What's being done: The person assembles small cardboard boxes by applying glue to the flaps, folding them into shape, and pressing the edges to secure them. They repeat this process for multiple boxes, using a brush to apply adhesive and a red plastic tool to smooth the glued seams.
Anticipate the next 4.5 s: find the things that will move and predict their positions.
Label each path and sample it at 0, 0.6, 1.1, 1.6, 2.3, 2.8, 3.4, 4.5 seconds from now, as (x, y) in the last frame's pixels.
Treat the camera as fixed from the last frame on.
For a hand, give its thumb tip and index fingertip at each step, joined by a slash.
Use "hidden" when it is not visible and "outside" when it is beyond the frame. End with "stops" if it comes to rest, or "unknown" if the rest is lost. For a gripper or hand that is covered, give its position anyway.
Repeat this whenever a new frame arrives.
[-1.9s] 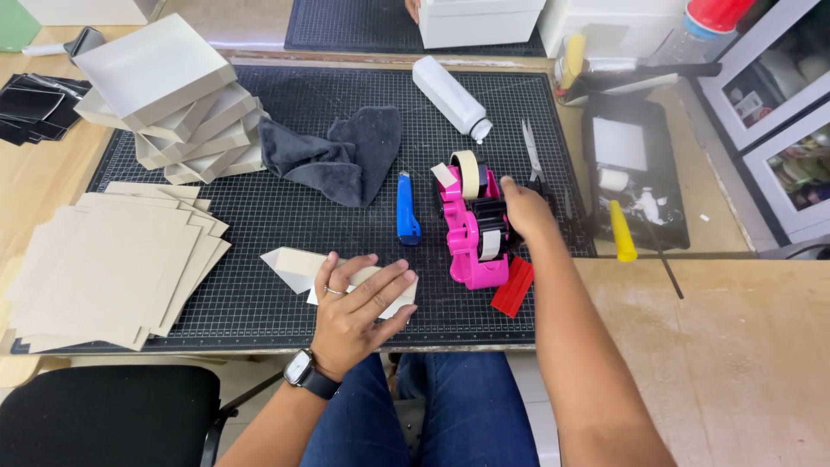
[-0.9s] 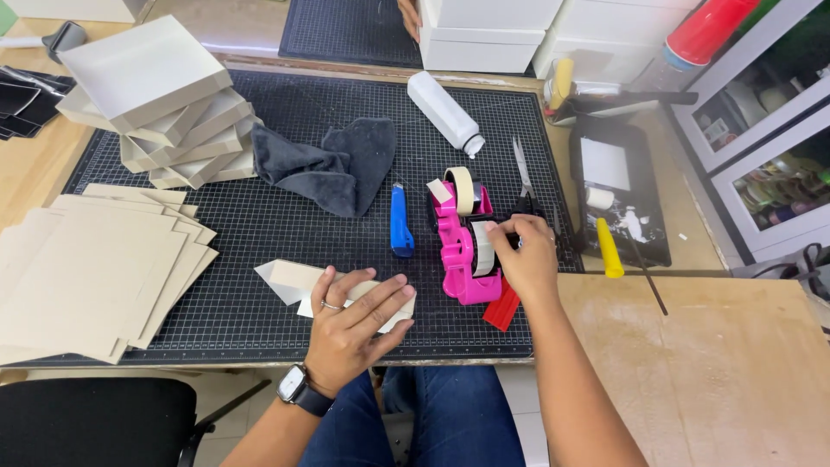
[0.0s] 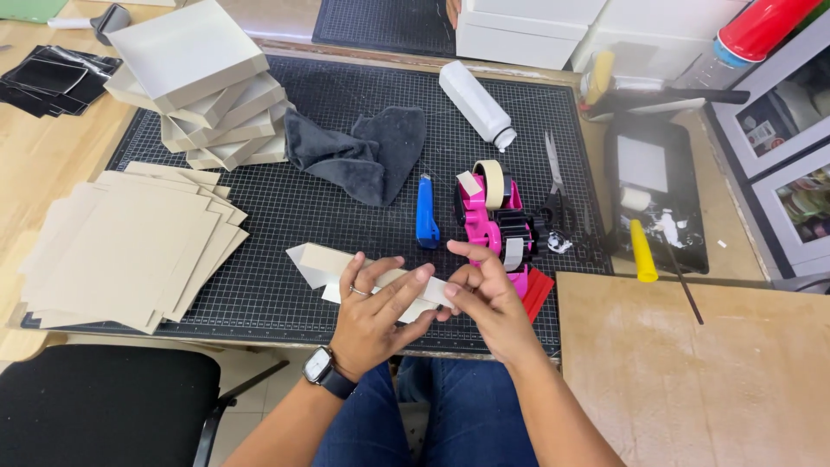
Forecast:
red plastic smoothing tool: (536, 294) (536, 294) (536, 294) (536, 294) (536, 294) (536, 294) (536, 297) (478, 303)
left hand: (432, 307)/(430, 269) (435, 307)/(440, 283) (431, 308)/(437, 285) (432, 310)/(436, 287) (434, 311)/(436, 282) (438, 318)/(432, 276) (427, 295)/(442, 268) (420, 291)/(440, 260)
right hand: (448, 290)/(450, 245) (449, 288)/(450, 247) (443, 296)/(445, 262) (440, 295)/(444, 266) (450, 280)/(436, 286) (434, 305)/(440, 286) (533, 294)/(540, 287) (465, 304)/(464, 298)

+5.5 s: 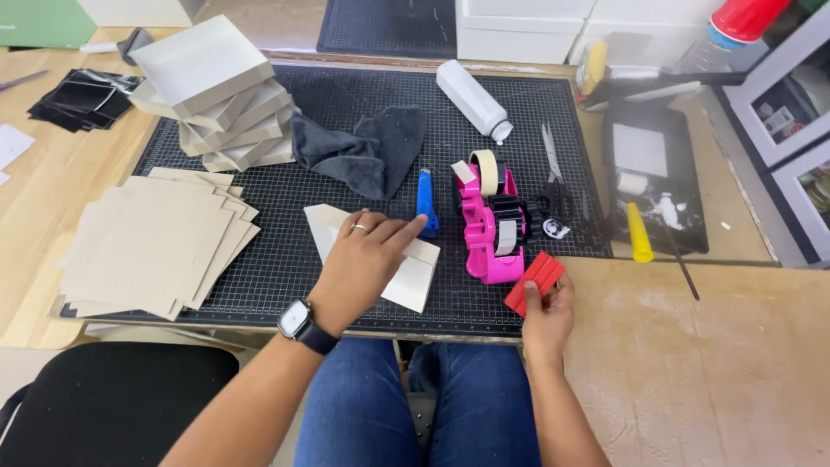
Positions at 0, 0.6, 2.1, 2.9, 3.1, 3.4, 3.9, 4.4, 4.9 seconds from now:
small folded cardboard box: (373, 257) (377, 263) (358, 269) stops
thin dark glue brush: (680, 258) (680, 258) (689, 228) (694, 228) (696, 235) (678, 301) (515, 346) (517, 343) (516, 355)
left hand: (400, 253)/(422, 221) (386, 223)/(368, 167) (433, 295)/(439, 257) (428, 297)/(438, 268) (421, 297)/(438, 269) (421, 294)/(435, 271) (421, 297)/(443, 237) (423, 295)/(444, 229) (422, 294)/(444, 227)
right hand: (531, 282)/(557, 271) (356, 349)/(366, 311) (700, 228)/(711, 225) (700, 225)/(702, 229) (708, 230)/(703, 231) (687, 295)/(673, 290) (515, 346)/(499, 331) (513, 343)/(499, 328) (511, 355)/(497, 338)

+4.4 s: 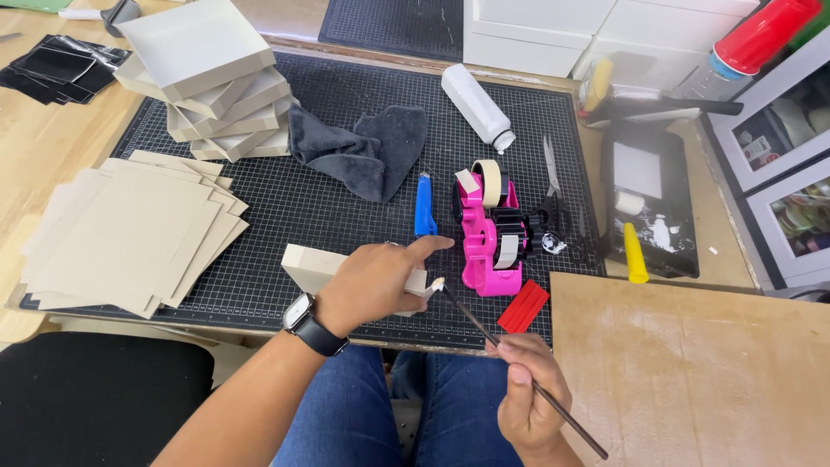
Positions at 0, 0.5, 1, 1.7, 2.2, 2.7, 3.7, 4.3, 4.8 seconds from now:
small folded cardboard box: (355, 276) (356, 277) (357, 277) (356, 277) (356, 277) (356, 278) (384, 276) (391, 279) (377, 263)
thin dark glue brush: (523, 370) (522, 383) (522, 369) (530, 364) (524, 369) (701, 303) (657, 279) stops
left hand: (421, 308)/(448, 240) (420, 307)/(448, 239) (421, 307)/(447, 239) (419, 307)/(448, 240) (420, 306)/(447, 240) (418, 308)/(448, 243) (407, 321)/(450, 280) (405, 322)/(443, 301) (403, 292)/(405, 291)
right hand: (517, 368)/(502, 351) (514, 381)/(500, 362) (514, 367)/(501, 349) (525, 364)/(508, 347) (520, 372)/(503, 352) (705, 297)/(699, 292) (456, 344)/(468, 299) (440, 341)/(445, 332) (419, 313)/(410, 309)

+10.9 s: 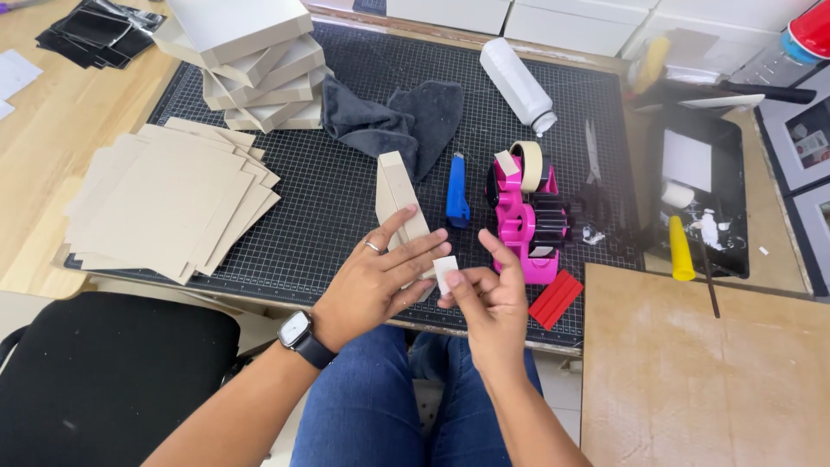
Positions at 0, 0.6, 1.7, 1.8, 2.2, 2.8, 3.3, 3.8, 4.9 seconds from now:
small folded cardboard box: (406, 224) (404, 224) (402, 226) (402, 225) (404, 225) (404, 229) (392, 245) (375, 275) (370, 272)
red plastic smoothing tool: (555, 300) (555, 300) (555, 300) (555, 300) (555, 300) (555, 300) (554, 299) (548, 300) (445, 307)
short strip of masking tape: (446, 274) (431, 271) (430, 275) (430, 275) (430, 274) hidden hidden hidden hidden
left hand: (434, 279)/(450, 250) (427, 280)/(442, 239) (423, 284)/(448, 255) (424, 283)/(448, 254) (423, 286)/(448, 255) (419, 294)/(442, 252) (421, 305)/(439, 281) (437, 302)/(446, 268) (430, 298)/(428, 278)
right hand: (454, 276)/(486, 234) (438, 272)/(467, 246) (428, 280)/(426, 275) (430, 279)/(428, 277) (423, 284)/(435, 283) (432, 298)/(435, 265) (548, 298)/(570, 290) (544, 304)/(554, 293) (454, 317)/(447, 305)

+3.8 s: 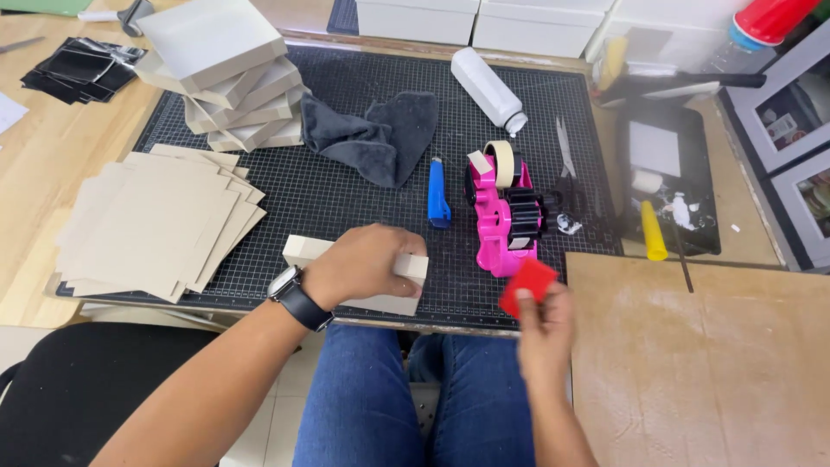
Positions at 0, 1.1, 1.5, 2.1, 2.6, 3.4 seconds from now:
small folded cardboard box: (357, 274) (353, 271) (348, 277) (382, 254) (408, 258) (410, 260)
red plastic smoothing tool: (528, 288) (427, 298) (547, 274) stops
thin dark glue brush: (682, 254) (682, 254) (682, 254) (682, 254) (682, 254) (696, 229)
left hand: (417, 294)/(424, 262) (411, 292)/(408, 273) (396, 297)/(398, 275) (425, 334)/(414, 330) (438, 262)/(441, 248) (442, 248)/(444, 235)
right hand: (524, 291)/(533, 281) (433, 306)/(427, 295) (540, 281)/(565, 260) (442, 283)/(446, 252) (453, 296)/(459, 263) (709, 241)/(721, 238)

